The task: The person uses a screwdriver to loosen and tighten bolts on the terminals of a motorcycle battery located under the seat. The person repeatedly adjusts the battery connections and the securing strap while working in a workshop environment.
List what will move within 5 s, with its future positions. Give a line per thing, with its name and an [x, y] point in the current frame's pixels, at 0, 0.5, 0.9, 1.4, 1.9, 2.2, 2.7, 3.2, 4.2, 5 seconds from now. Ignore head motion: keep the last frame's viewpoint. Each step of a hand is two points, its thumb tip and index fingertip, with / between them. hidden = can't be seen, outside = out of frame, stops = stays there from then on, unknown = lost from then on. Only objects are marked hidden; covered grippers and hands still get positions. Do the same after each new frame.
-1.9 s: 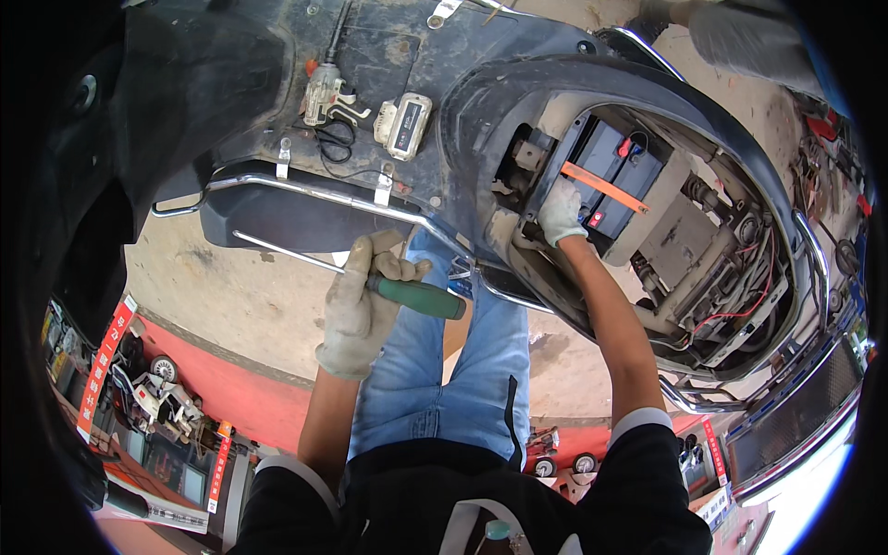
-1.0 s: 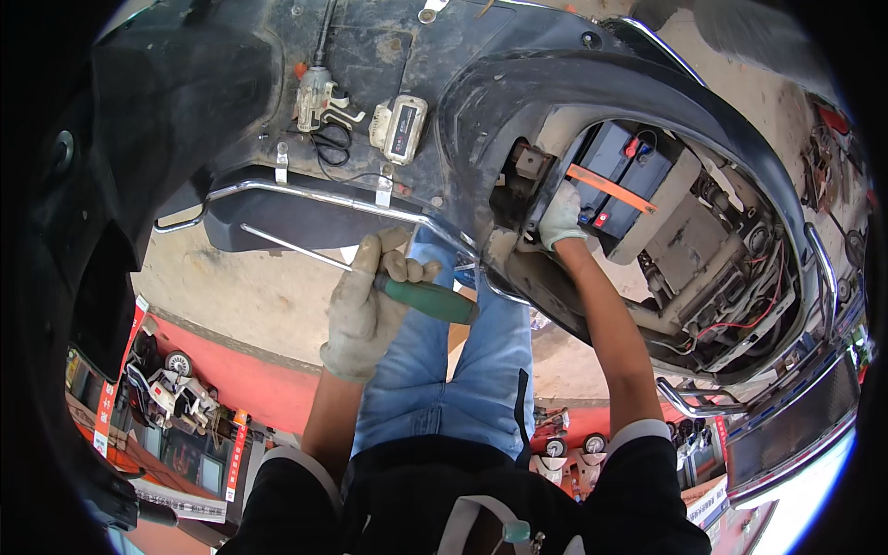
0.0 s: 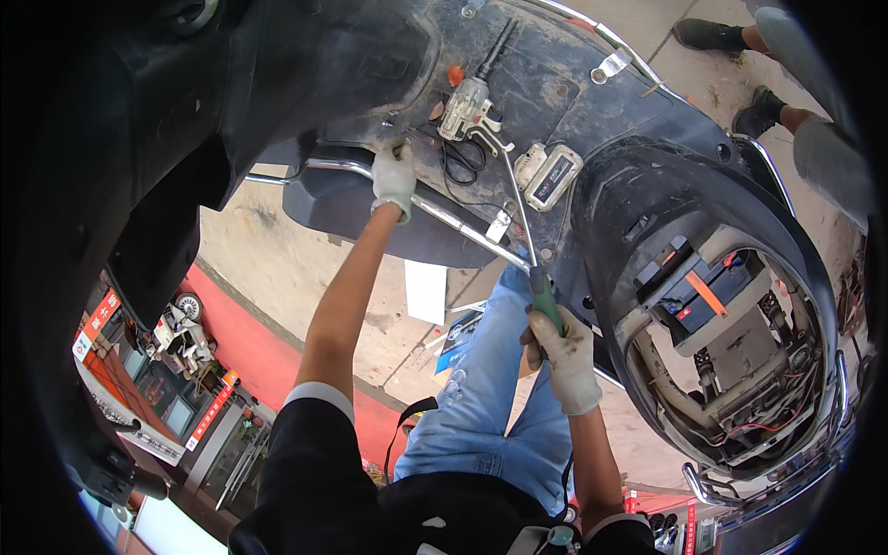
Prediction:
green-handled screwdriver: [537, 271] [539, 276] [556, 276] [571, 286] [550, 283] [544, 301] [523, 345] [508, 330] [555, 372] [610, 521]
black battery connector wire: [465, 203] [465, 203] [465, 203] [465, 203] [465, 203] [427, 178] [404, 335] [422, 352] [436, 373] hidden
left hand: [407, 146]/[402, 141] [395, 114]/[383, 115] [414, 159]/[407, 161] [412, 172]/[409, 169] [439, 182]/[437, 193] [414, 145]/[425, 146] [386, 327]/[393, 316] [406, 352]/[412, 339] [428, 375]/[441, 369] [492, 448]/[495, 432]
right hand: [533, 318]/[528, 317] [538, 311]/[528, 316] [556, 315]/[539, 312] [572, 328]/[553, 322] [549, 326]/[538, 320] [545, 347]/[538, 337] [530, 379]/[532, 379] [517, 354]/[522, 352] [536, 402]/[534, 386] [585, 541]/[590, 527]

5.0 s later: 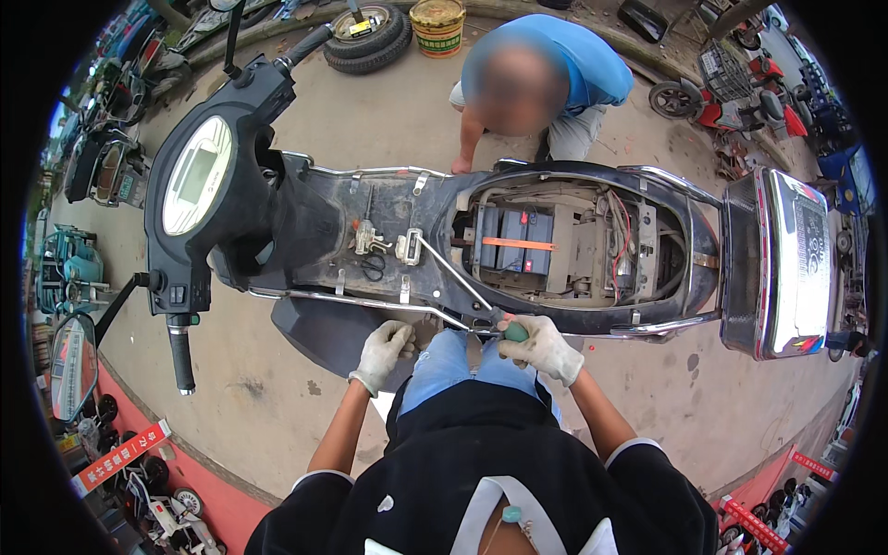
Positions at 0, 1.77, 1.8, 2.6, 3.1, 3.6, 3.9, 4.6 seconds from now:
green-handled screwdriver: [493, 311] [618, 281] [617, 279] [605, 272] [601, 270] [593, 271] stops
left hand: [409, 326]/[413, 331] [548, 212]/[555, 211] [565, 227]/[569, 227] [612, 279]/[614, 263] [619, 287]/[624, 273] [618, 271]/[615, 259] [618, 273]/[614, 255] [621, 285]/[619, 263]
right hand: [502, 346]/[503, 343] [602, 311]/[602, 316] [601, 307]/[601, 311] [595, 308]/[590, 311] [589, 309]/[585, 310] [579, 308]/[578, 310] stops

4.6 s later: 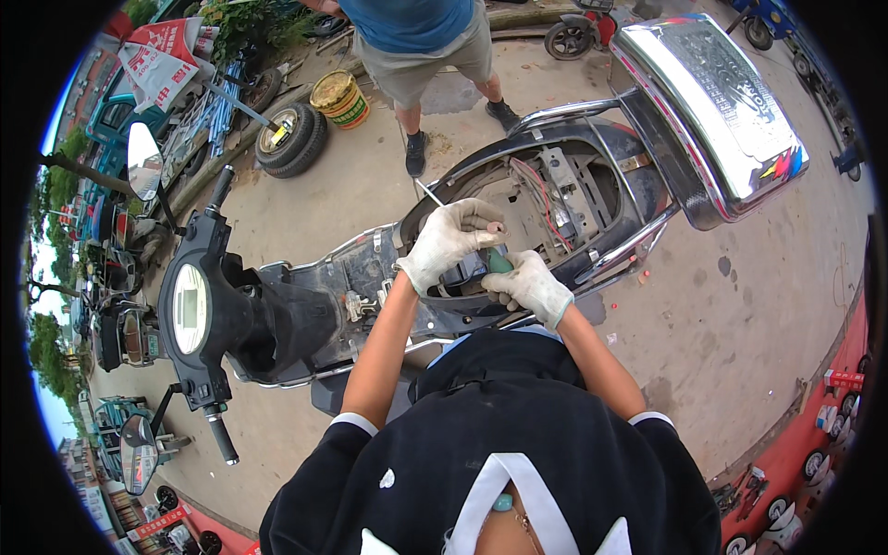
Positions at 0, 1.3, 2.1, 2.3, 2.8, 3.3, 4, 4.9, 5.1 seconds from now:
green-handled screwdriver: [479, 243] [475, 247] [542, 278] [538, 278] [537, 276] [528, 257] [488, 250] stops
left hand: [501, 238]/[497, 220] [498, 235]/[489, 226] [442, 239]/[444, 238] [450, 235]/[454, 234] [456, 237]/[458, 233] [457, 242]/[456, 238] [491, 270]/[485, 269] stops
right hand: [485, 283]/[495, 284] [483, 289]/[491, 288] [568, 303]/[567, 273] [560, 304]/[562, 278] [557, 298]/[559, 277] [558, 277]/[561, 246] [499, 260]/[502, 245] [495, 260]/[486, 246] [498, 267]/[492, 248]

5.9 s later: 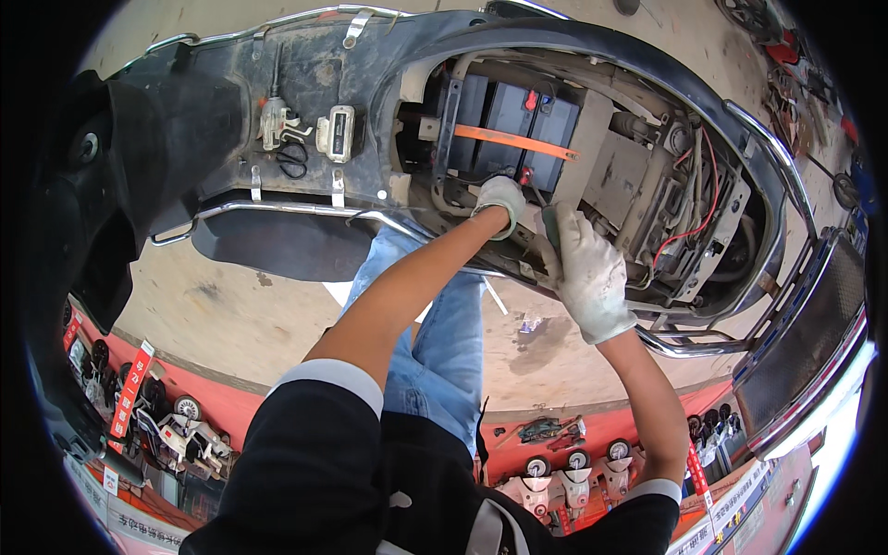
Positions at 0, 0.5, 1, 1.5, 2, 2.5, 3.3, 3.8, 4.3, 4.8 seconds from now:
green-handled screwdriver: [545, 207] [548, 212] [553, 213] [554, 212] [552, 209] [550, 208] [548, 211] [561, 205] [562, 212] [560, 218]
black battery connector wire: [447, 222] [442, 227] [452, 223] [450, 222] [447, 225] [444, 228] [467, 225] stops
left hand: [523, 191]/[515, 192] [550, 182]/[553, 193] [534, 181]/[538, 189] [530, 197]/[523, 202] [526, 197]/[522, 200] [547, 178]/[549, 187] [546, 171]/[542, 194] [550, 168]/[544, 193] [552, 169]/[539, 192] [554, 170]/[534, 191]
right hand: [559, 251]/[563, 213] [547, 248]/[568, 210] [559, 249]/[569, 211] [561, 247]/[572, 208] [569, 247]/[574, 213] [575, 218]/[580, 238] [563, 236]/[582, 228] [580, 220]/[589, 228] [572, 231]/[587, 238] [563, 240]/[581, 242]

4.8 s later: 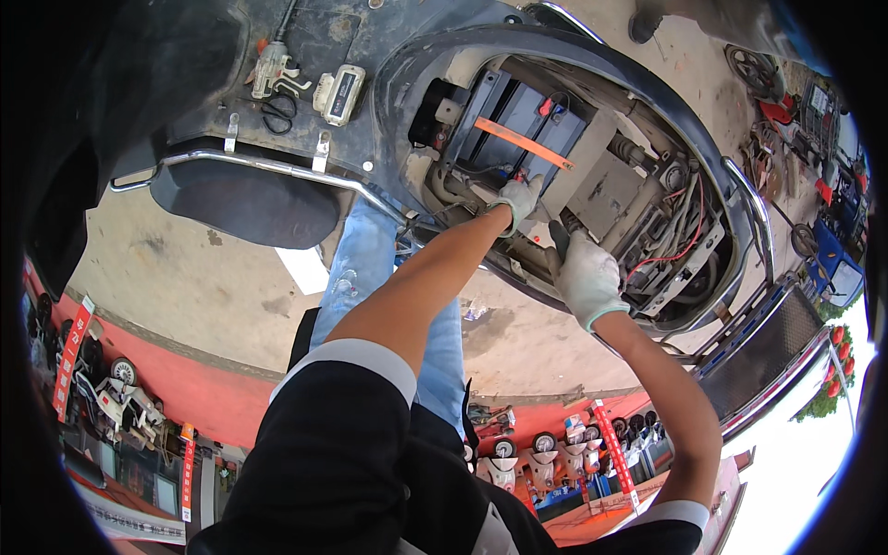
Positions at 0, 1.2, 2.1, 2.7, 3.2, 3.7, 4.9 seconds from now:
green-handled screwdriver: [552, 223] [552, 222] [554, 230] [616, 253] [608, 238] [606, 236] [580, 248]
black battery connector wire: [448, 208] [467, 206] [456, 207] [499, 243] stops
left hand: [543, 174]/[516, 189] [553, 218]/[566, 206] [530, 186]/[514, 189] [503, 181]/[505, 144] [506, 164]/[506, 153] stops
right hand: [553, 244]/[567, 248] [535, 250]/[542, 242] [550, 275]/[560, 266] [603, 288]/[625, 270] [586, 279]/[614, 265] [589, 279]/[612, 259] [579, 275]/[592, 260]

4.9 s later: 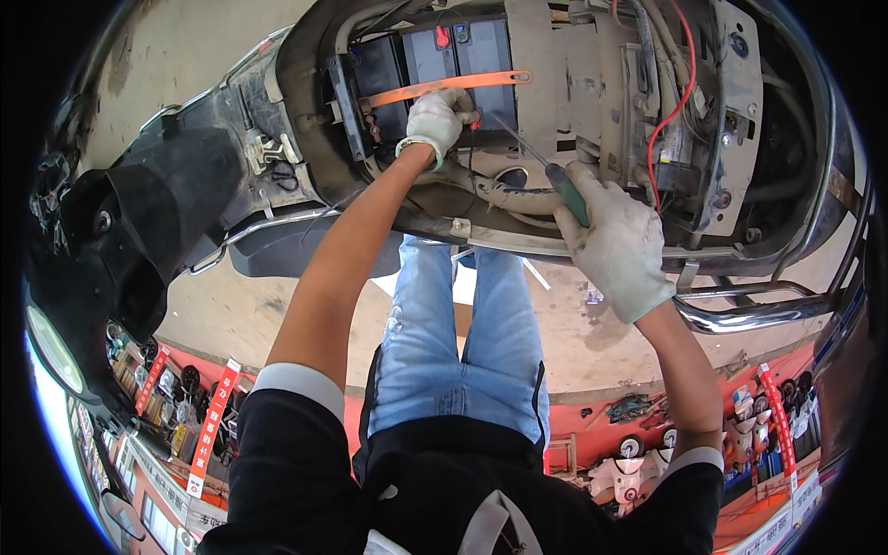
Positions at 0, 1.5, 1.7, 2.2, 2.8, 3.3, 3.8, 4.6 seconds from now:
green-handled screwdriver: [548, 166] [537, 164] [538, 164] [531, 162] [527, 174] [515, 172] [288, 206] hidden
left hand: [473, 117]/[463, 114] [477, 117]/[468, 112] [476, 116]/[468, 113] [478, 117]/[468, 113] [491, 120]/[480, 116] [491, 111]/[477, 110] [282, 183]/[299, 178] [310, 183]/[312, 177]
right hand: [568, 207]/[580, 176] [558, 202]/[567, 167] [560, 202]/[568, 169] [551, 197]/[561, 164] [541, 206]/[553, 171] [532, 208]/[552, 177] [305, 274]/[322, 222] [582, 325]/[579, 310]

